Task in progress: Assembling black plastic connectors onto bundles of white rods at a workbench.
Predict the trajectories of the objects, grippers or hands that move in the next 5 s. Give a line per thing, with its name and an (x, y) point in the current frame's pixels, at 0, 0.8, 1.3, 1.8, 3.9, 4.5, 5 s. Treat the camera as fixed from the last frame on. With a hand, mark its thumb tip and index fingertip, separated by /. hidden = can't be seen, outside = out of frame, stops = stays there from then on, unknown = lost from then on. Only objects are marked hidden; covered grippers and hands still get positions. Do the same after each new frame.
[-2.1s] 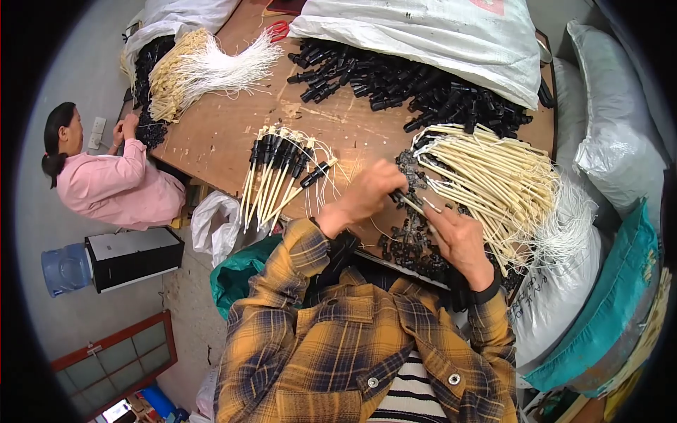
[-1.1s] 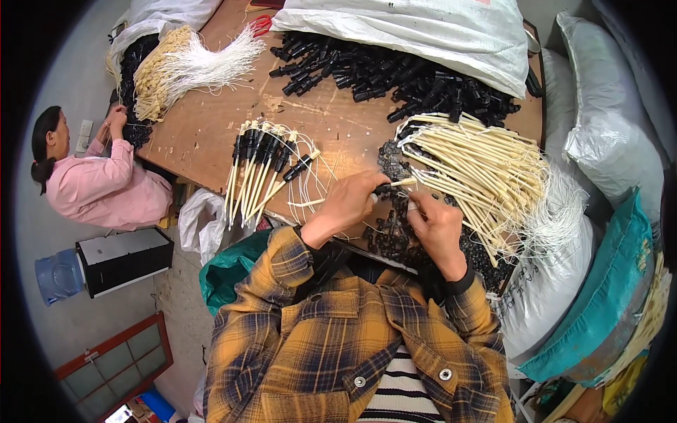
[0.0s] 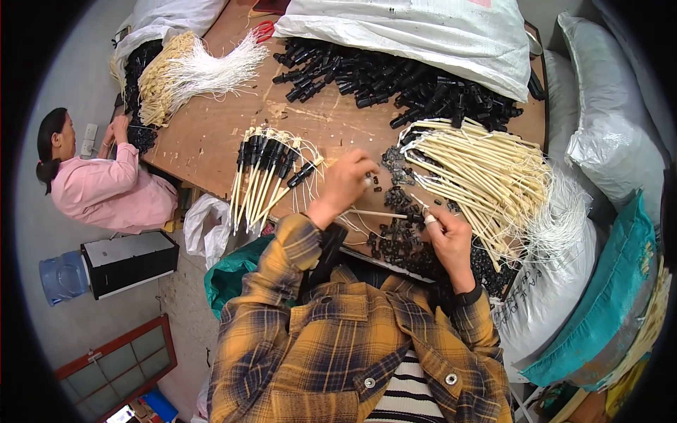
black plastic connector: (416, 218) (406, 204) (402, 201) (398, 203) hidden hidden hidden
cream rod with white string: (384, 215) (356, 207) (351, 204) (341, 202) hidden hidden hidden
black plastic connector: hidden hidden hidden hidden (375, 169) (389, 185) (384, 193)
left hand: (370, 175)/(378, 167) (411, 205)/(418, 192) (405, 205)/(410, 194) (397, 207)/(406, 192) (369, 176)/(388, 166) (392, 199)/(403, 190) (380, 203)/(389, 191)
right hand: (429, 215)/(427, 213) (419, 207)/(415, 206) (415, 209)/(415, 208) (422, 219)/(418, 204) (435, 212)/(430, 194) (461, 213)/(458, 206) (409, 214)/(409, 205)

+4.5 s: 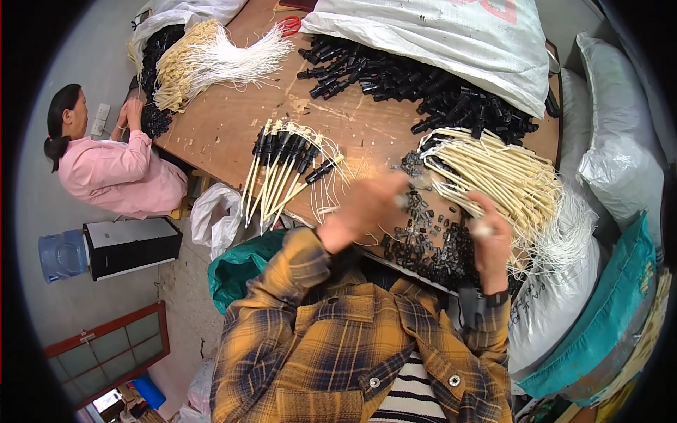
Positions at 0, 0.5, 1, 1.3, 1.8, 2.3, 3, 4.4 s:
black plastic connector: (403, 190) (398, 198) (410, 211) (407, 215) (413, 218) (391, 211) (377, 216) hidden
cream rod with white string: (420, 192) (417, 190) (350, 206) (343, 208) (383, 219) (328, 221) (328, 250) (313, 222)
left hand: (405, 204)/(417, 196) (393, 208)/(403, 197) (394, 216)/(412, 201) (397, 215)/(408, 206) (383, 170)/(393, 160) (402, 205)/(395, 197) (382, 213)/(380, 204) (378, 222)/(368, 221)
right hand: (473, 222)/(471, 214) (421, 220)/(422, 211) (419, 219)/(420, 211) (414, 223)/(415, 211) (427, 218)/(425, 214) (407, 197)/(402, 195) (392, 214)/(392, 201) (386, 220)/(375, 209)

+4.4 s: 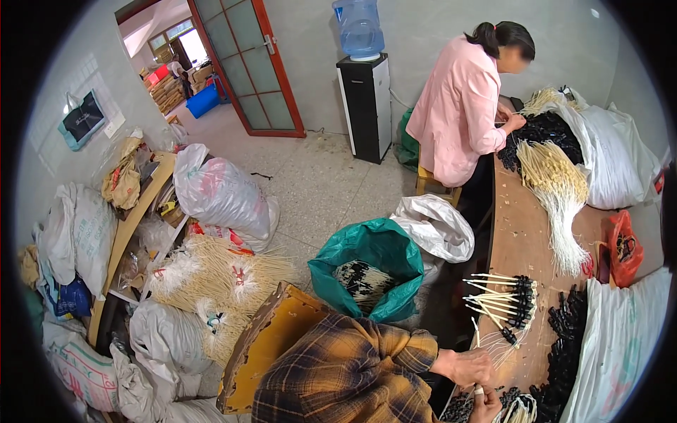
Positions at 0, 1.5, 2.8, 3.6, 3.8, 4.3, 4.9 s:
cream rod with white string: (477, 338) (487, 273) (502, 263) stops
left hand: (475, 384)/(476, 377) (510, 268)/(522, 264) (491, 370)/(499, 369) (486, 357)/(498, 346) (491, 342)/(514, 336) (496, 327)/(510, 327) (484, 330)/(494, 331)
right hand: (477, 389)/(483, 379) (465, 380)/(472, 376) (471, 388)/(474, 381) (462, 402)/(464, 398) (460, 407)/(463, 404) (459, 409)/(463, 406) (463, 413)/(465, 410)

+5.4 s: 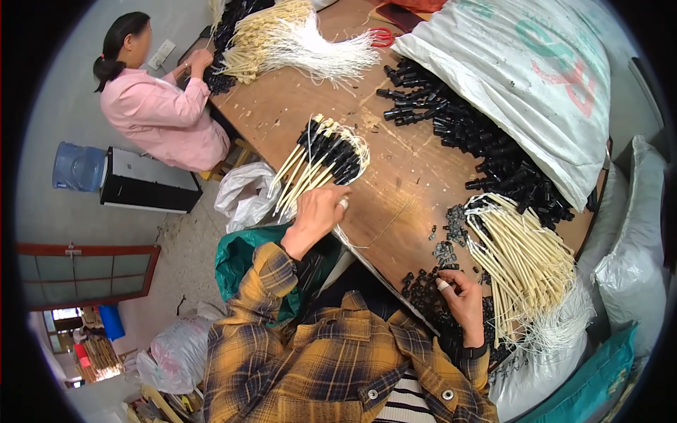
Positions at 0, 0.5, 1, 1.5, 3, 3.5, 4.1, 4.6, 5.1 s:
left hand: (346, 199)/(348, 191) (421, 127)/(424, 99) (431, 183)/(433, 179) (431, 186)/(425, 182) (422, 220)/(420, 202) (423, 218)/(421, 202) (438, 229)/(435, 208) (451, 254)/(457, 230) (453, 288)/(462, 285)
right hand: (441, 282)/(442, 274) (467, 287)/(470, 278) (487, 270)/(498, 266) (480, 251)/(493, 247) (489, 247)/(497, 239) (493, 255)/(500, 245) (479, 243)/(483, 233) (505, 237)/(505, 227) (473, 297)/(478, 282)

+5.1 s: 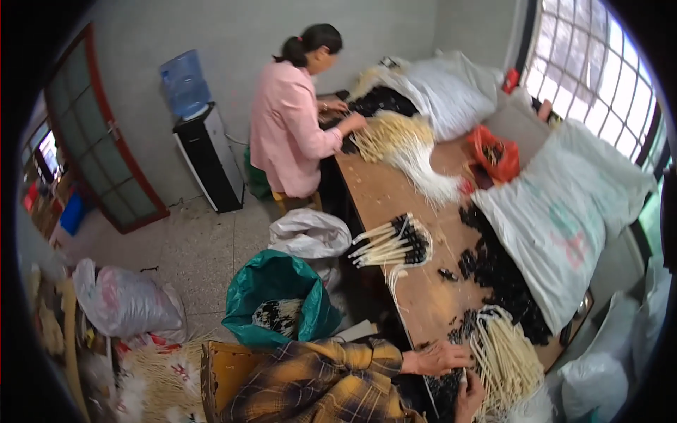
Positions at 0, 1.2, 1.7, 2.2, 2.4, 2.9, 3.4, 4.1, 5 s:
black plastic connector: hidden hidden (453, 335) (449, 338) (449, 345) (449, 346) (446, 358) (458, 345) (455, 340)
cream rod with white string: hidden (463, 362) (467, 337) (420, 312) (419, 316) (422, 312) (429, 338) (420, 316) (423, 311)
left hand: (455, 361)/(463, 358) (450, 338)/(462, 338) (454, 343)/(456, 340) (437, 333)/(452, 333) (437, 339)/(452, 339) (446, 342)/(456, 339) (445, 314)/(462, 315) (456, 342)/(477, 333) (456, 334)/(464, 330)
right hand: (464, 376)/(469, 368) (469, 369)/(486, 352) (442, 355)/(454, 351) (459, 354)/(461, 351) (452, 355)/(456, 350) (450, 352)/(455, 345) (454, 361)/(452, 359) (461, 347)/(453, 354) (457, 349)/(460, 348)

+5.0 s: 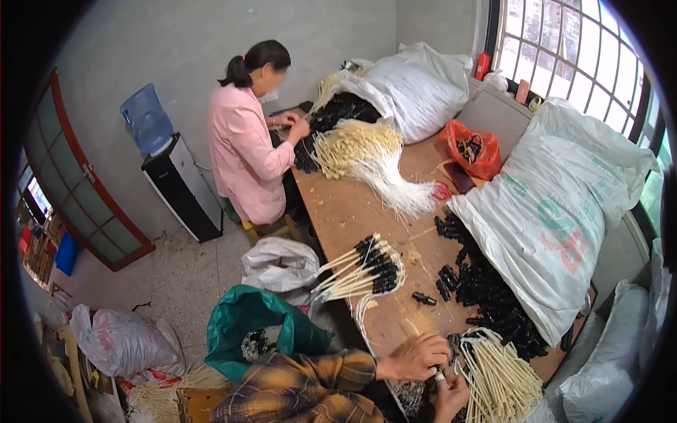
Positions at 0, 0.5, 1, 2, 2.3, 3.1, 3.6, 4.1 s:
black plastic connector: (424, 299) (424, 299) (424, 299) (424, 299) (435, 302) (445, 336) (441, 353) (436, 372)
cream rod with white string: hidden hidden hidden hidden hidden (459, 345) (453, 382) (449, 388)
left hand: (435, 365)/(445, 361) (422, 371)/(424, 368) (411, 375)/(427, 375) (384, 270)/(397, 261) (430, 307)/(439, 300) (435, 344)/(451, 337) (428, 369)/(441, 367) (427, 372)/(450, 372)
right hand: (441, 377)/(445, 374) (436, 381)/(442, 376) (419, 383)/(422, 386) (445, 384)/(450, 379) (473, 404)/(482, 401) (467, 379)/(469, 367) (441, 396)/(447, 382) (463, 390)/(477, 376)

